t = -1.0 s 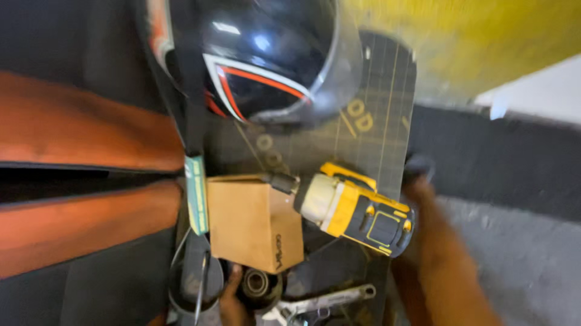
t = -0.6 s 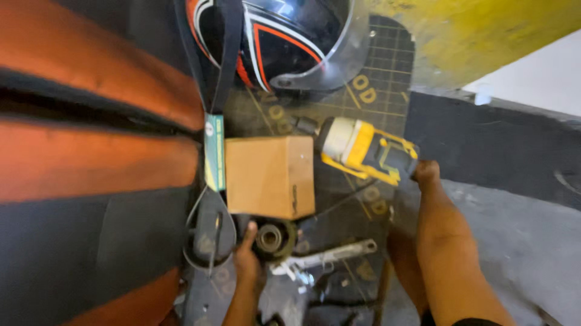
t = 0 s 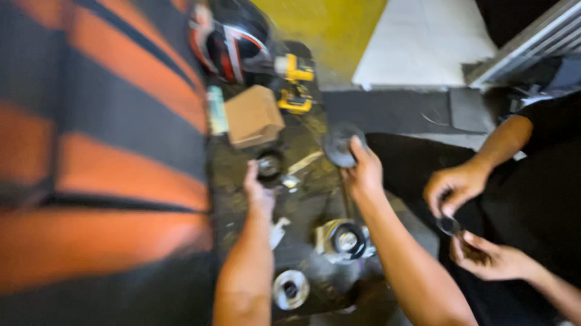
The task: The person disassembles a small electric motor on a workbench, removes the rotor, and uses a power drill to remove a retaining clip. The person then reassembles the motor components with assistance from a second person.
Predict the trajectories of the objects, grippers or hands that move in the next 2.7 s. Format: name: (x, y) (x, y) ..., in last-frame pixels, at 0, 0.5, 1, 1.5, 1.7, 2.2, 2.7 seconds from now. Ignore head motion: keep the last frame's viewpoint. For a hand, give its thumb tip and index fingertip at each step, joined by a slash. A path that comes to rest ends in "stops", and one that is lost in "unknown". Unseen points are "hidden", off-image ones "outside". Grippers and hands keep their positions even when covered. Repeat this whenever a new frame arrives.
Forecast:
black pulley with center bearing: (269, 167) (289, 266) (278, 317) (278, 320) (281, 322) (278, 322) (285, 325)
dark round clutch plate: (344, 146) (368, 270) outside (284, 322) (293, 313) (288, 324) (287, 323)
left hand: (251, 161)/(262, 157) (259, 254)/(278, 241) (246, 305)/(281, 285) (254, 306)/(279, 283) (259, 313)/(283, 286) (260, 312)/(280, 287) (241, 308)/(281, 287)
right hand: (357, 144)/(351, 142) (397, 266)/(373, 268) (318, 316)/(319, 291) outside/(285, 302) (298, 303)/(298, 272) (294, 325)/(288, 294) outside/(299, 296)

